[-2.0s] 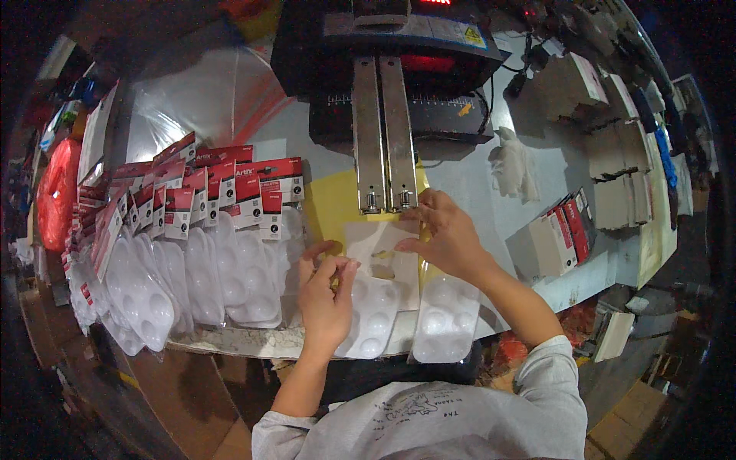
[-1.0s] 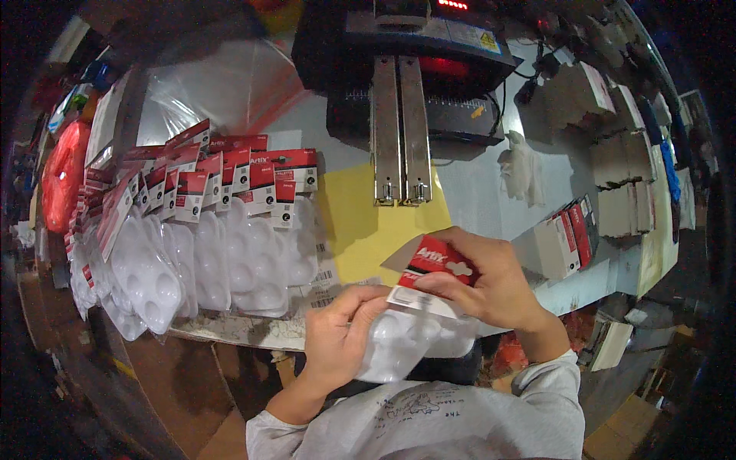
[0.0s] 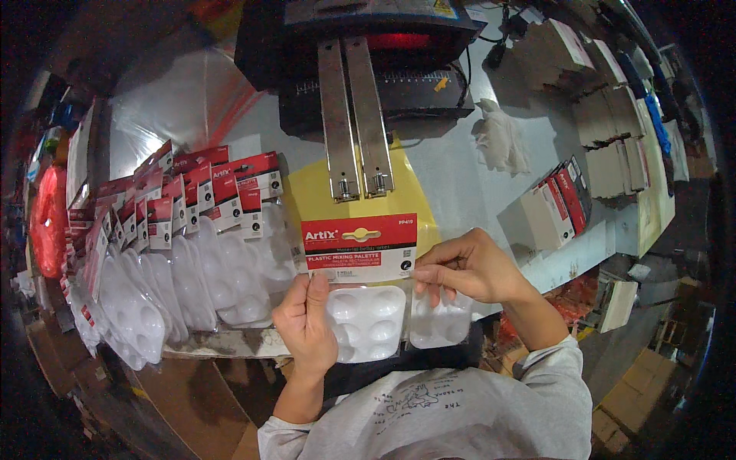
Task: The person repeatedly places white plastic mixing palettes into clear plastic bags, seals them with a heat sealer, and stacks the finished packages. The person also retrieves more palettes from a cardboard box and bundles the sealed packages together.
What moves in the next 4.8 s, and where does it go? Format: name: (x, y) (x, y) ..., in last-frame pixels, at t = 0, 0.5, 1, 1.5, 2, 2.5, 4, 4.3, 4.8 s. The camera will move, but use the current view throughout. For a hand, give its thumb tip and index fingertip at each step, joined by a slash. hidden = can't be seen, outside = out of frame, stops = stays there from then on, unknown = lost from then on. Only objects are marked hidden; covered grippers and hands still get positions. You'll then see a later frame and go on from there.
bagged white mixing palette: (366, 322) (363, 265) (259, 349) (122, 296) (122, 296) (122, 296) hidden hidden hidden
red Artix header card: (360, 247) (340, 181) (232, 257) hidden hidden hidden hidden hidden hidden
bagged white mixing palette: (440, 315) (440, 315) (440, 315) (440, 315) (442, 302) (392, 329) (187, 367) (104, 295) hidden
red Artix header card: hidden hidden hidden (563, 186) (569, 201) (418, 263) (114, 284) hidden hidden
red Artix header card: hidden hidden hidden hidden hidden hidden (564, 188) (566, 188) (556, 214)
left hand: (318, 274)/(329, 288) (312, 214)/(320, 219) (185, 294)/(182, 284) (162, 293)/(139, 281) (396, 268)/(393, 270) (383, 288)/(383, 288) (117, 333)/(122, 317) (112, 303)/(101, 289) (411, 274)/(400, 273)
right hand: (421, 272)/(415, 279) (407, 206)/(402, 217) (552, 182)/(577, 154) (550, 195)/(578, 166) (550, 201)/(569, 182) (412, 278)/(417, 247) (550, 194)/(581, 163) (544, 203)/(579, 168) (531, 223)/(549, 193)

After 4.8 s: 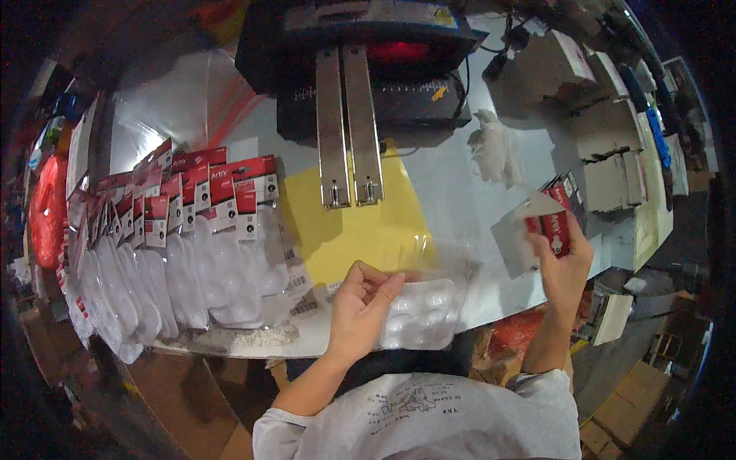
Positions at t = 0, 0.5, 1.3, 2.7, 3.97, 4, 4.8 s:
bagged white mixing palette: (419, 313) (389, 331) (353, 271) (312, 314) stops
red Artix header card: (549, 228) (401, 272) (333, 188) (302, 248) stops
bagged white mixing palette: hidden (430, 328) (430, 328) (404, 328) (366, 334) (366, 331) (254, 286)
red Artix header card: hidden hidden hidden (519, 243) (361, 263) (360, 260) (237, 215)
left hand: (401, 282)/(391, 281) (375, 295)/(372, 300) (305, 221)/(313, 234) (387, 295)/(393, 288) (317, 281)/(329, 287) (316, 278)/(329, 284) (242, 257)/(222, 239)
right hand: (524, 236)/(544, 206) (399, 288)/(405, 262) (395, 221)/(389, 231) (499, 262)/(508, 230) (421, 278)/(418, 284) (419, 274)/(416, 281) (544, 205)/(574, 182)

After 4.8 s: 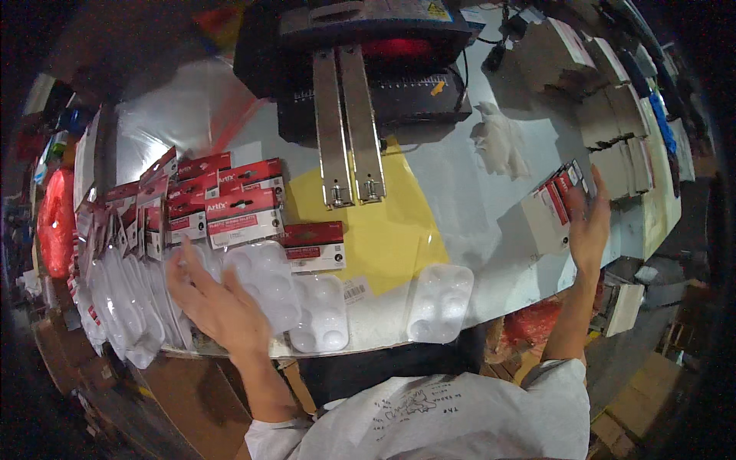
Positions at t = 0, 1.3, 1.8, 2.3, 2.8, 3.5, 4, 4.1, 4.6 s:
bagged white mixing palette: (262, 287) (286, 280) (286, 280) (286, 280) (286, 280) (286, 280) (286, 280) (286, 280) hidden
red Artix header card: (244, 219) (276, 209) (276, 209) (276, 209) (276, 209) (276, 209) (276, 209) (276, 209) hidden
bagged white mixing palette: (440, 304) (433, 347) (415, 346) (394, 337) (410, 321) (376, 319) (356, 273) (354, 270) (303, 320)
red Artix header card: (573, 190) (573, 186) (459, 266) (414, 273) (405, 266) (367, 250) (336, 189) (336, 188) (319, 212)
left hand: (250, 259)/(230, 243) (392, 289)/(403, 282) (392, 300)/(402, 291) (382, 293)/(383, 297) (375, 288)/(376, 297) (326, 276)/(337, 278) (310, 224)/(318, 228) (307, 216)/(316, 221) (311, 271)/(280, 253)
right hand: (550, 196)/(579, 171) (553, 199)/(583, 166) (457, 277)/(460, 244) (408, 294)/(417, 261) (404, 281)/(408, 253) (427, 267)/(422, 272) (400, 210)/(394, 219) (399, 205)/(392, 211) (386, 244)/(385, 244)

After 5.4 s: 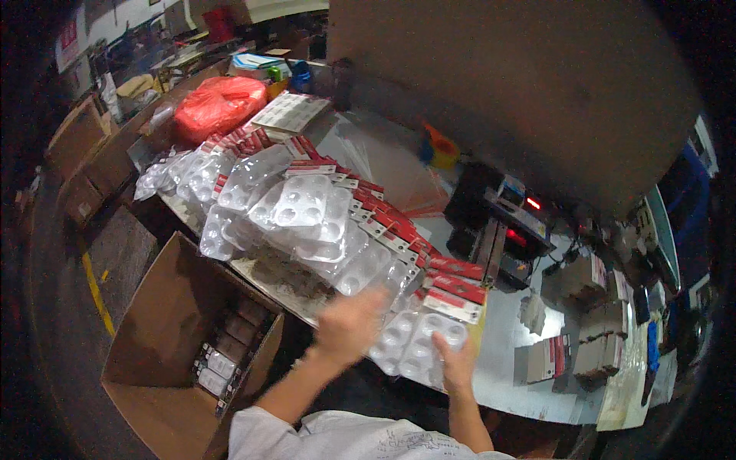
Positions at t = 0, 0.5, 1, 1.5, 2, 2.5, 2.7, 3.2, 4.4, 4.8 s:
bagged white mixing palette: (435, 348) (347, 216) (334, 245) hidden hidden hidden hidden hidden hidden hidden
red Artix header card: (454, 299) (349, 166) (341, 188) hidden hidden hidden hidden hidden hidden hidden
bundle of packaged palettes: (423, 328) (333, 207) (333, 221) (339, 230) (381, 307) (426, 327) (411, 333) (402, 346) (476, 352) (473, 360)
left hand: (366, 302)/(369, 285) (302, 173)/(289, 200) (323, 217)/(328, 213) (328, 278)/(333, 234) (347, 372)/(359, 334) (391, 383)/(402, 339) (385, 386)/(382, 334) (361, 400)/(382, 353) (440, 393)/(469, 332) (436, 399)/(461, 330)
right hand: (434, 330)/(444, 318) (342, 194)/(350, 199) (349, 224)/(384, 219) (340, 290)/(393, 230) (399, 382)/(426, 307) (444, 383)/(474, 337) (434, 371)/(462, 351) (438, 378)/(463, 357) (451, 405)/(460, 370) (452, 395)/(464, 359)

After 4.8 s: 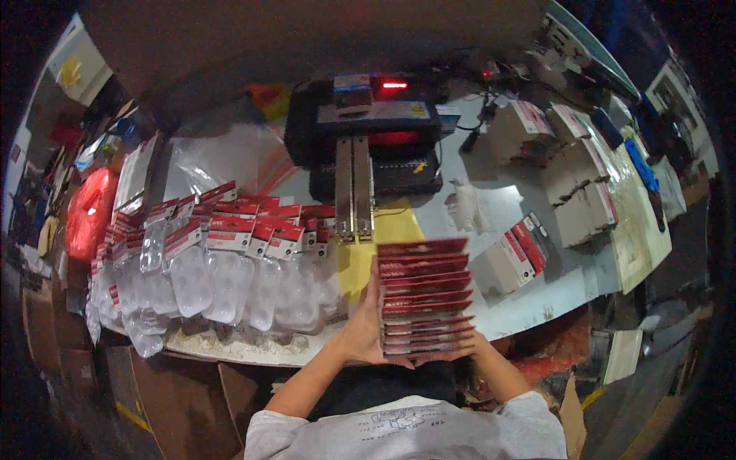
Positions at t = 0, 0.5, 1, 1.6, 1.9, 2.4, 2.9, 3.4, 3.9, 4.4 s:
bundle of packaged palettes: (423, 304) (432, 300) (397, 316) (404, 317) (408, 317) (412, 320) (370, 314) (254, 266) (357, 282) (421, 303)
left hand: (405, 365)/(387, 281) (416, 353)/(385, 283) (196, 260)/(166, 268) (241, 275)/(209, 257) (239, 280)/(205, 263) (340, 327)/(350, 298) (292, 340)/(326, 288) (193, 282)/(220, 247) (338, 389)/(302, 287) (409, 359)/(391, 279)
right hand: (421, 352)/(414, 306) (414, 343)/(403, 304) (416, 317)/(373, 324) (420, 367)/(397, 309) (411, 370)/(393, 318) (421, 375)/(408, 316) (393, 387)/(368, 338) (273, 341)/(257, 273) (384, 362)/(349, 304) (421, 351)/(410, 318)

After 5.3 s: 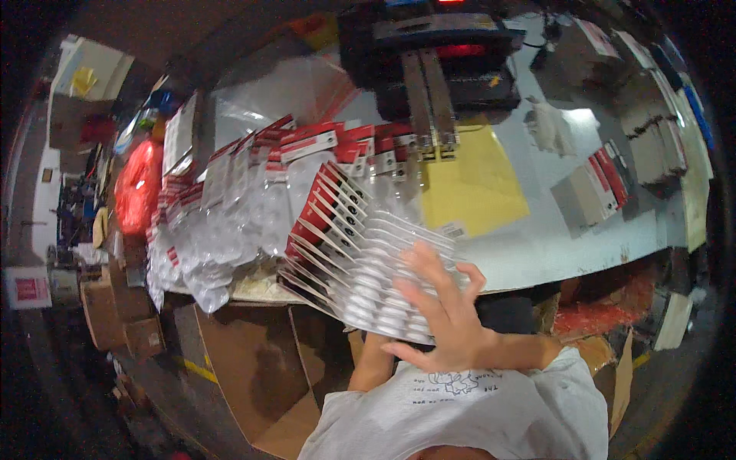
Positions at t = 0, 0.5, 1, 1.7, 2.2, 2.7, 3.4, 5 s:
bundle of packaged palettes: (428, 251) (359, 267) (351, 278) (357, 303) (361, 316) (343, 308) hidden hidden
clear plastic bag with red strip: (282, 94) (282, 94) (282, 94) (282, 94) (282, 94) (282, 94) (282, 99) (474, 195)
right hand: (394, 346)/(395, 279) (385, 359)/(388, 321) (386, 380)/(396, 321) (392, 377)/(400, 320) (398, 349)/(417, 288) (382, 358)/(388, 292) (335, 99)/(323, 103) (540, 231)/(529, 218)

